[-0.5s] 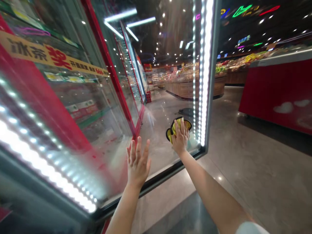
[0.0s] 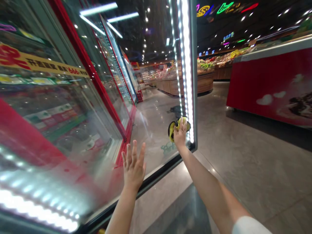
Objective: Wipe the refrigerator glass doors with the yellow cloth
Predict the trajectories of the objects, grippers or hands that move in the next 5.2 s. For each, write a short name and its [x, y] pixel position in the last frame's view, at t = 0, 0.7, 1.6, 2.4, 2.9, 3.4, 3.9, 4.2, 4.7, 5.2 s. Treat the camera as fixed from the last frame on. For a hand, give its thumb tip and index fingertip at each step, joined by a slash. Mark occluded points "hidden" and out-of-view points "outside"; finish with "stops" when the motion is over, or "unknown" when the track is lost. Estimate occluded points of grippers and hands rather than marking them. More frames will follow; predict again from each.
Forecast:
yellow cloth with black trim: [178, 129] [175, 135] [130, 133] [102, 134] [75, 151] [59, 172] [26, 175] [77, 210] [81, 209] [111, 176]
left hand: [142, 162]/[144, 146] [142, 161]/[143, 145] [117, 170]/[115, 155] [75, 186]/[52, 179] [34, 223]/[21, 206] outside outside outside outside/[20, 210] [66, 218]/[58, 198]
right hand: [174, 129]/[180, 118] [173, 129]/[180, 119] [131, 142]/[118, 133] [99, 146]/[85, 132] [68, 167]/[43, 158] [51, 187]/[18, 185] [14, 191]/outside [73, 217]/[52, 225] [77, 218]/[50, 231] [105, 188]/[91, 183]

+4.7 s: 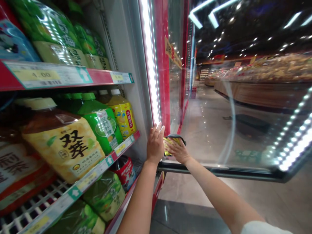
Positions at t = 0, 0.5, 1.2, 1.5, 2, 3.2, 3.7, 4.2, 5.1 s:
yellow cloth with black trim: [174, 144] [196, 136] [201, 142] [228, 144] [239, 147] [272, 136] [267, 148] [248, 149] hidden
left hand: [159, 137]/[166, 126] [170, 144]/[175, 130] [183, 144]/[186, 132] [191, 147]/[194, 134] [197, 146]/[203, 133] [228, 147]/[245, 136] [224, 143]/[244, 135] [206, 149]/[220, 137] [180, 155]/[187, 142]
right hand: [171, 148]/[162, 145] [188, 141]/[185, 133] [197, 145]/[191, 139] [217, 146]/[215, 138] [229, 148]/[231, 136] [263, 140]/[271, 127] [263, 147]/[276, 142] [251, 148]/[262, 144] unknown

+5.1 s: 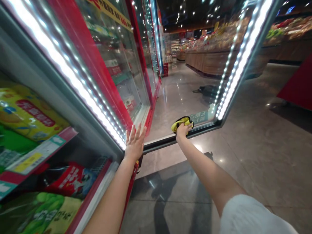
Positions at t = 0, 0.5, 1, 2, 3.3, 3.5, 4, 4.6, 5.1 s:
yellow cloth with black trim: hidden hidden hidden [149, 144] [183, 125] [196, 120] [214, 115] [218, 122] [219, 119]
left hand: [142, 143]/[146, 128] [138, 142]/[145, 128] [134, 142]/[144, 129] [115, 141]/[124, 125] [130, 143]/[139, 128] [138, 142]/[148, 129] [163, 134]/[173, 124] [189, 124]/[201, 113] [186, 124]/[196, 112]

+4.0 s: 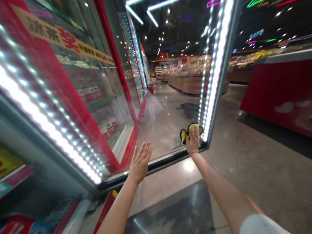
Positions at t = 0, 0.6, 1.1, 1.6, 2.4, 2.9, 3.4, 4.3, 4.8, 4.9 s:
yellow cloth with black trim: [191, 133] [197, 138] [196, 136] [199, 125] [195, 128] [196, 136] [192, 140] [195, 126] [217, 116] [219, 120]
left hand: [144, 158]/[154, 146] [169, 145]/[177, 133] [165, 145]/[173, 133] [157, 145]/[166, 132] [162, 143]/[169, 130] [163, 144]/[171, 132] [162, 145]/[169, 132] [162, 142]/[169, 130] [187, 137]/[199, 126] [193, 133]/[205, 122]
right hand: [186, 137]/[187, 128] [195, 137]/[201, 129] [196, 134]/[203, 125] [194, 127]/[198, 116] [191, 134]/[190, 123] [197, 134]/[204, 131] [196, 132]/[202, 128] [194, 130]/[193, 117] [215, 121]/[216, 107] [217, 124]/[217, 110]

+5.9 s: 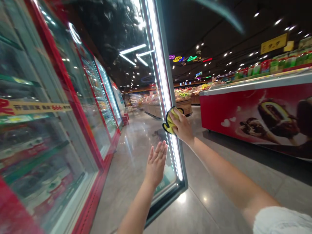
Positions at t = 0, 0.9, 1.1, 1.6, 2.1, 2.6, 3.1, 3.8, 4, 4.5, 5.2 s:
yellow cloth with black trim: [172, 120] [184, 173] [180, 184] [162, 207] [138, 233] outside outside [176, 188] [182, 185] [173, 179] [163, 161]
left hand: [161, 160]/[168, 146] [156, 191]/[163, 175] [146, 199]/[153, 181] [118, 224]/[127, 200] outside/[113, 218] outside outside outside/[117, 221] [122, 226]/[131, 209] [121, 219]/[130, 199] [115, 225]/[128, 203]
right hand: [175, 126]/[169, 114] [183, 177]/[176, 172] [182, 185]/[175, 177] [160, 211]/[154, 205] outside outside outside [174, 194]/[168, 193] [179, 187]/[174, 183] [174, 174]/[174, 169] [164, 166]/[164, 157]

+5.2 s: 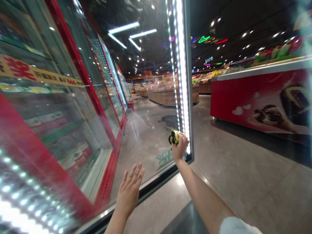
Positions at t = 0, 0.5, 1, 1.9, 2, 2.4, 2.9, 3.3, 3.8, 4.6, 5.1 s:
yellow cloth with black trim: [176, 138] [174, 138] [172, 129] [177, 117] [167, 123] [168, 122] [157, 131] [152, 137] [141, 142] [111, 182] [99, 186]
left hand: [135, 186]/[145, 171] [136, 185]/[145, 170] [136, 185]/[144, 171] [134, 178]/[141, 164] [133, 178]/[140, 164] [130, 180]/[137, 163] [126, 182]/[133, 163] [116, 185]/[115, 167] [107, 189]/[87, 179] [95, 201]/[63, 195] [88, 210]/[50, 208]
right hand: [177, 143]/[177, 134] [177, 144]/[174, 134] [175, 134]/[172, 127] [177, 122]/[178, 113] [167, 129]/[167, 118] [168, 128]/[167, 117] [158, 134]/[151, 130] [153, 139]/[145, 135] [143, 144]/[134, 139] [110, 181]/[101, 184] [100, 187]/[83, 192]

